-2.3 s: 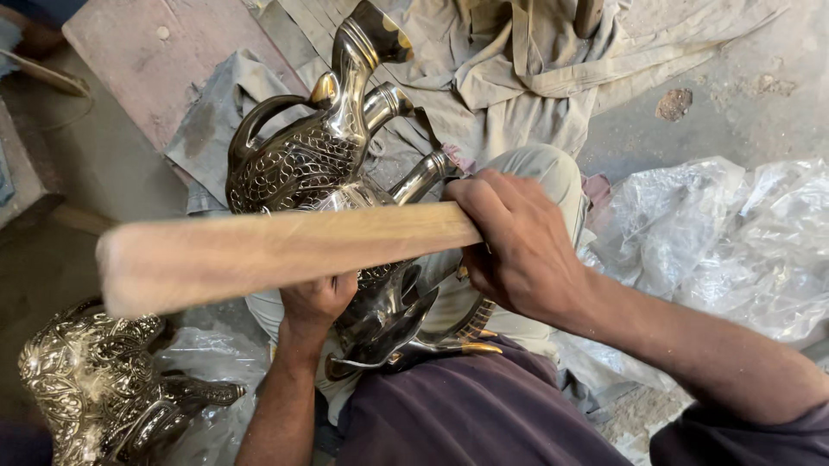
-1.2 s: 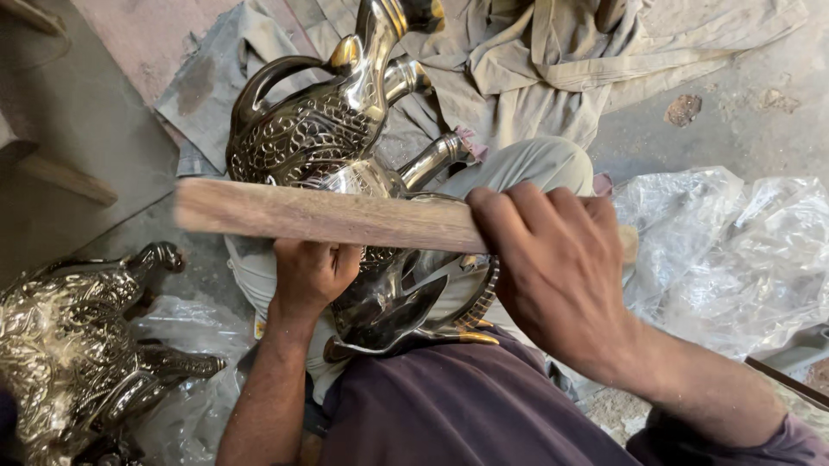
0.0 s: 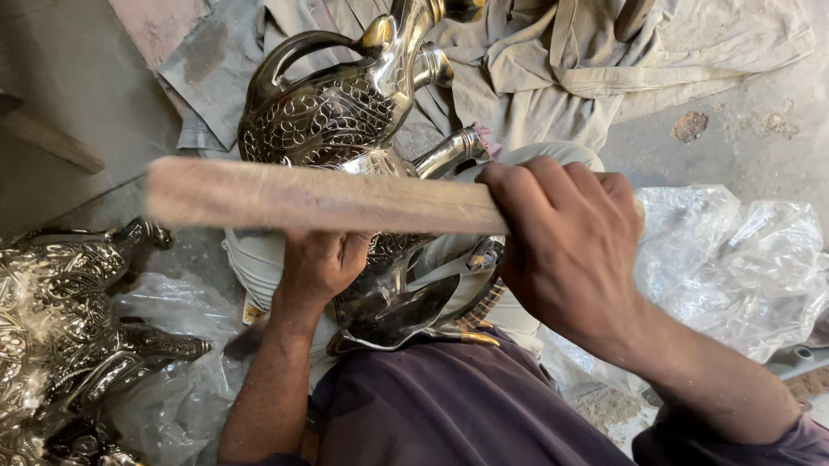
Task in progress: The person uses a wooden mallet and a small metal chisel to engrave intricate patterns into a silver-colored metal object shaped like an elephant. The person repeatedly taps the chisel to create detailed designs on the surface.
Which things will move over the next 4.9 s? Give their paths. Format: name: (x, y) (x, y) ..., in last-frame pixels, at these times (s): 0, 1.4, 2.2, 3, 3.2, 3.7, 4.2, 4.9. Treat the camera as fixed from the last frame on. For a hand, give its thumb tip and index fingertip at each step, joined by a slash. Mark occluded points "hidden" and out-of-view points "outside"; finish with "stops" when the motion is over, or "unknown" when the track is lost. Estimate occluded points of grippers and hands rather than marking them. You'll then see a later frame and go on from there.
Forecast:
wooden mallet stick: (392, 205) (324, 115) (289, 131) (404, 179) (420, 155) (431, 166) (411, 123) (420, 95)
small metal chisel: hidden (316, 202) (320, 200) hidden hidden hidden (370, 187) (369, 185)
left hand: (360, 221)/(356, 207) (342, 195)/(321, 189) (345, 196)/(329, 187) (354, 199)/(341, 192) (351, 190)/(336, 178) (385, 201)/(370, 185) (386, 204)/(377, 182) (391, 200)/(380, 175)
right hand: (513, 210)/(489, 174) (495, 146)/(472, 88) (446, 126)/(428, 123) (514, 173)/(505, 164) (519, 204)/(537, 171) (514, 204)/(527, 166) (528, 202)/(524, 161) (518, 204)/(526, 162)

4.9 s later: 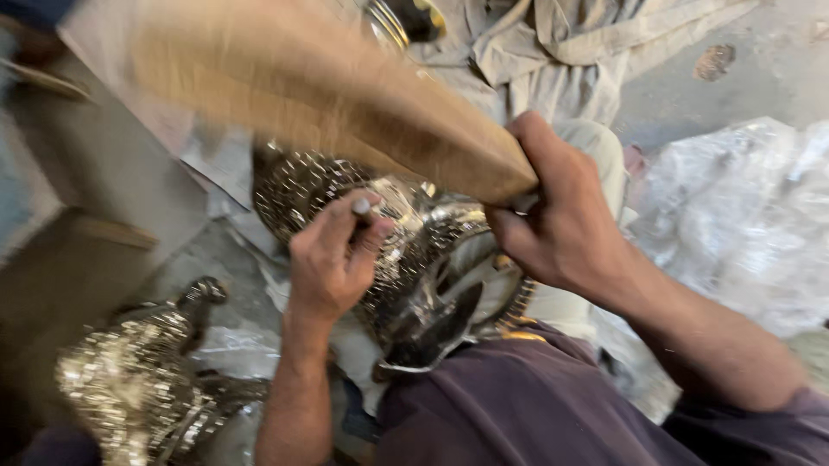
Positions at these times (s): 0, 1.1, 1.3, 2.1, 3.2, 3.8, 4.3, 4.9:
wooden mallet stick: (389, 119) (445, 169) (389, 135) (399, 98) (423, 207) (679, 99) (626, 109) (319, 125)
small metal chisel: (365, 212) (350, 214) (361, 222) (378, 220) hidden (254, 300) (311, 241) (329, 202)
left hand: (389, 222)/(374, 200) (375, 218)/(359, 212) (385, 225)/(366, 219) (401, 223)/(380, 210) (403, 240)/(391, 218) (279, 285)/(249, 283) (334, 233)/(289, 221) (351, 197)/(324, 190)
right hand: (513, 203)/(509, 161) (534, 181)/(532, 160) (520, 204)/(522, 152) (535, 206)/(540, 162) (520, 223)/(517, 178) (603, 213)/(625, 195) (570, 195)/(599, 165) (468, 128)/(427, 80)

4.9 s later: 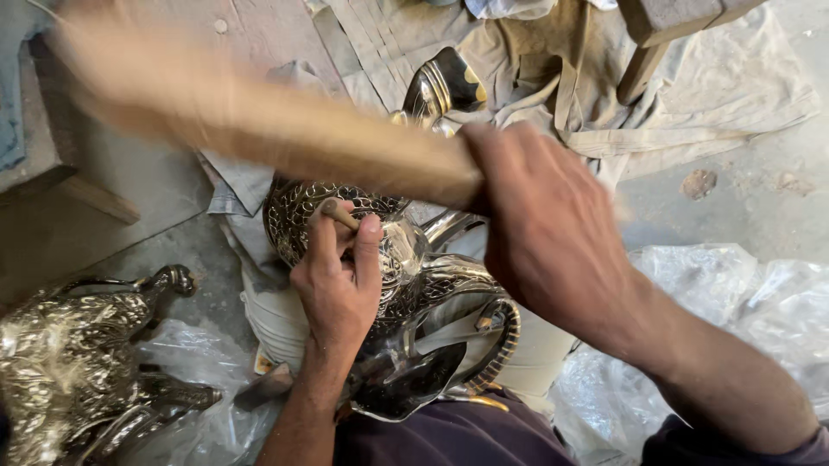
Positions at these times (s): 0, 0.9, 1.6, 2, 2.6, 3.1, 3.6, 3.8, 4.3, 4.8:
wooden mallet stick: (376, 153) (451, 182) (374, 154) (443, 95) (364, 70) (370, 130) (370, 111) (371, 117) (434, 25) (445, 22)
small metal chisel: (351, 221) (342, 215) (328, 214) (344, 211) (342, 199) stops
left hand: (374, 222)/(350, 209) (361, 217)/(342, 205) (348, 225)/(334, 222) (364, 218)/(341, 206) (362, 209)/(347, 199) (360, 207)/(346, 196) (358, 212)/(348, 195) stops
right hand: (504, 191)/(484, 143) (505, 170)/(497, 160) (481, 193)/(480, 149) (424, 170)/(415, 99) (478, 146)/(450, 122) (452, 146)/(427, 120) (456, 140)/(434, 122) (459, 140)/(438, 122) (451, 134)/(418, 78) (437, 128)/(422, 92)

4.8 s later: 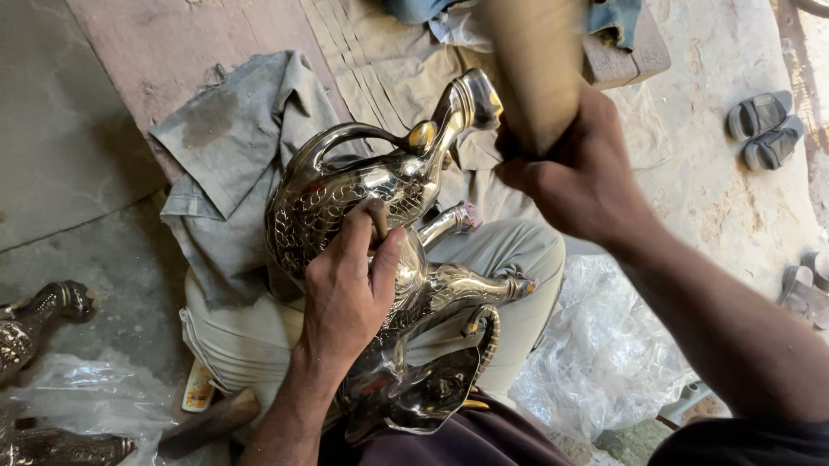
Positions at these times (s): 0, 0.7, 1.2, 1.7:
wooden mallet stick: (538, 71) (424, 162) (436, 112) (402, 125)
right hand: (504, 160)/(498, 126) (511, 174)/(496, 157) (509, 178)/(495, 158) (513, 177)/(507, 171)

